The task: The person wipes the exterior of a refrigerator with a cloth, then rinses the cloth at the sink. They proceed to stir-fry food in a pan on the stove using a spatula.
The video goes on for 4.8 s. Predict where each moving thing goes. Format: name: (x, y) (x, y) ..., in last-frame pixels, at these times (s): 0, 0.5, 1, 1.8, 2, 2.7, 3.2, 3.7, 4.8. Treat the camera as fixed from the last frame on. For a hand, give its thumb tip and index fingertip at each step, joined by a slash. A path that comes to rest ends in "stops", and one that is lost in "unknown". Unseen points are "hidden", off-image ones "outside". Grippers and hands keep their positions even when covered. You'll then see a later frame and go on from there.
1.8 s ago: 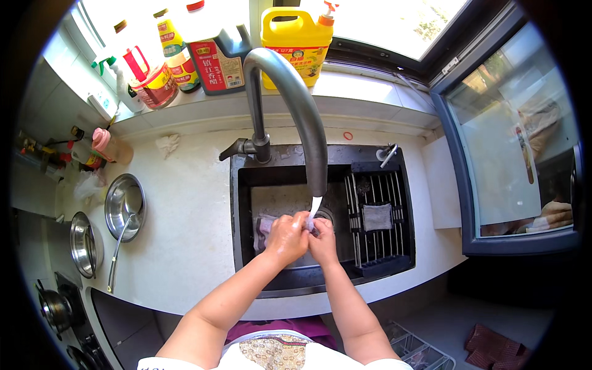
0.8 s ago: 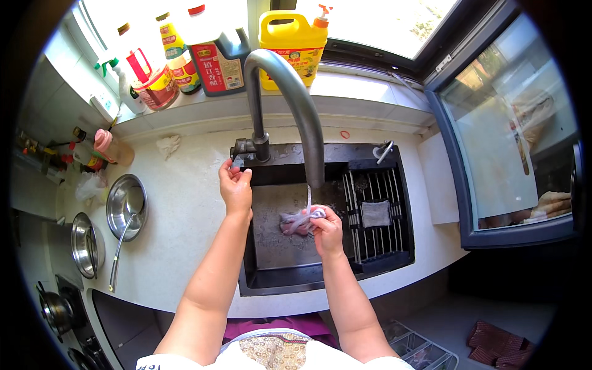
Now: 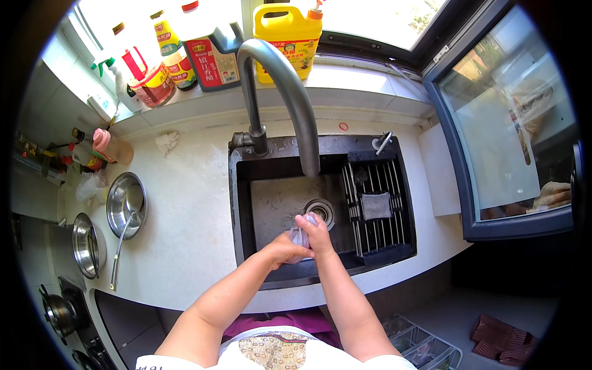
pink-purple dishcloth: (301, 234) (307, 222) (289, 232) (297, 127) (293, 143) (228, 149) (217, 184) (211, 190) (211, 190)
left hand: (312, 252)/(306, 239) (307, 250)/(301, 237) (278, 222)/(277, 223) (267, 208)/(271, 207) (259, 213)/(260, 211) (212, 219)/(208, 216) (199, 213)/(189, 205) (250, 262)/(233, 240) outside
right hand: (300, 218)/(303, 220) (296, 226)/(302, 222) (311, 231)/(312, 224) (283, 145)/(284, 130) (284, 159)/(283, 150) (231, 162)/(229, 150) (222, 203)/(212, 191) (282, 234)/(281, 218) outside

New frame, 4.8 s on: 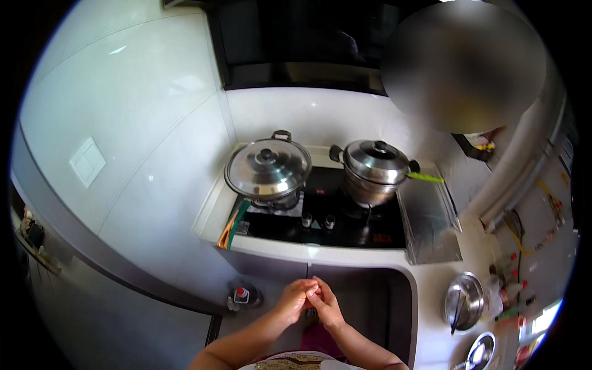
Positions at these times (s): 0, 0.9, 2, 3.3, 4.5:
long steel spatula: (470, 362) (470, 362) (397, 207) (304, 160) (302, 166)
large steel wok lid: (267, 167) (267, 167) (267, 167) (220, 123) (226, 126)
left hand: (315, 285)/(315, 283) (433, 315)/(434, 313) (366, 227)/(367, 221) (208, 129)/(213, 131) (212, 132)/(219, 136)
right hand: (310, 291)/(312, 280) (434, 322)/(437, 319) (373, 269)/(378, 257) (332, 188)/(330, 171) (311, 177)/(315, 180)

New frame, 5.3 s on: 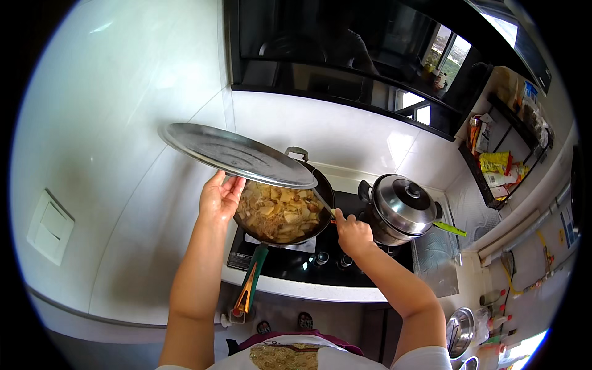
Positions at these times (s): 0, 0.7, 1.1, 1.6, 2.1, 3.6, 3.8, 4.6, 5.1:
long steel spatula: (324, 203) (329, 206) (304, 211) (306, 232) (303, 216) (316, 215) (305, 215) (296, 224) (325, 190)
large steel wok lid: (240, 155) (232, 162) (230, 160) (234, 163) (243, 164) (233, 166) (234, 164) (230, 162) (227, 166)
left hand: (223, 166)/(229, 166) (215, 172)/(222, 171) (213, 171)/(221, 172) (219, 174)/(226, 172) (226, 175)/(232, 174) (219, 176)/(227, 175) (219, 174)/(227, 173) (215, 174)/(223, 173) (213, 177)/(220, 175)
right hand: (344, 229)/(342, 211) (345, 236)/(350, 224) (319, 225)/(318, 229) (351, 258)/(339, 239) (321, 237)/(315, 222) (331, 225)/(330, 227) (323, 229)/(318, 227) (329, 248)/(325, 232) (339, 215)/(339, 204)

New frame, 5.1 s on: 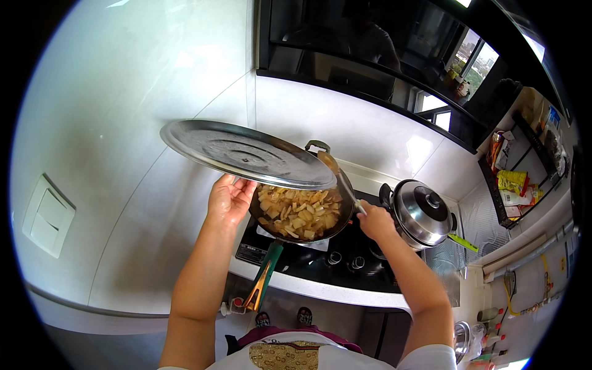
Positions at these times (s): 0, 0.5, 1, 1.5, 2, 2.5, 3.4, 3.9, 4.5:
long steel spatula: (347, 189) (328, 212) (357, 205) (324, 217) (331, 226) (337, 228) (341, 219) (340, 224) (354, 198)
large steel wok lid: (249, 155) (246, 155) (252, 154) (250, 153) (250, 147) (253, 153) (266, 158) (266, 159) (257, 157)
left hand: (233, 166)/(241, 164) (231, 166)/(238, 163) (236, 165)/(243, 163) (235, 163)/(243, 161) (236, 158)/(244, 155) (238, 164)/(246, 162) (250, 168)/(257, 166) (251, 170)/(259, 167) (246, 167)/(252, 164)
right hand: (358, 216)/(359, 205) (350, 238)/(345, 224) (369, 226)/(374, 228) (335, 226)/(332, 231) (363, 249)/(357, 233) (374, 242)/(366, 234) (372, 242)/(369, 232) (369, 247)/(368, 243) (367, 219)/(365, 212)

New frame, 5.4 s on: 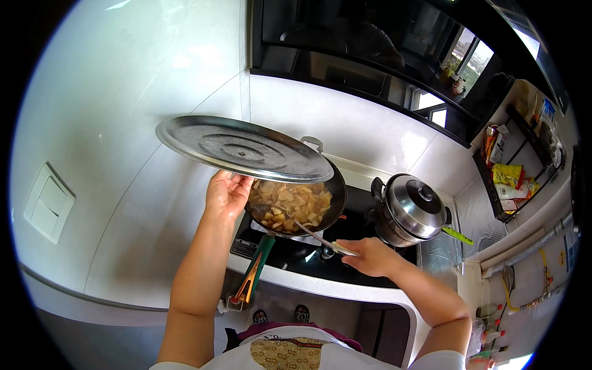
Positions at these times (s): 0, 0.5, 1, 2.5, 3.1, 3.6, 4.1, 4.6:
long steel spatula: (310, 233) (344, 193) (313, 211) (285, 197) (345, 213) (338, 206) (331, 216) (317, 205)
right hand: (346, 258)/(340, 240) (357, 215)/(357, 199) (327, 225)/(321, 222) (314, 223)/(305, 207) (397, 232)/(381, 220) (373, 224)/(365, 214) (361, 241)/(361, 229) (327, 212)/(328, 220)

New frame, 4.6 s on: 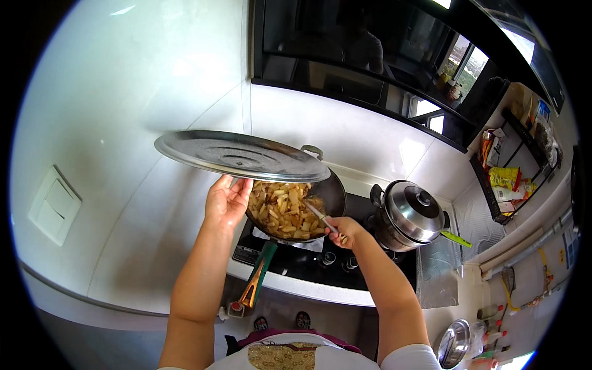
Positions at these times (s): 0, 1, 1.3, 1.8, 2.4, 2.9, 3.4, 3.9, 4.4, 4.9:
long steel spatula: (317, 213) (319, 216) (322, 223) (327, 223) (332, 213) (317, 222) (327, 207) (330, 211) (322, 216) (319, 219)
right hand: (327, 219)/(328, 227) (361, 246)/(355, 230) (367, 247)/(355, 232) (359, 244)/(355, 235) (337, 220)/(337, 226) (335, 234)/(332, 239) (343, 230)/(337, 220) (344, 230)/(346, 227) (331, 220)/(330, 226) (341, 236)/(330, 234)

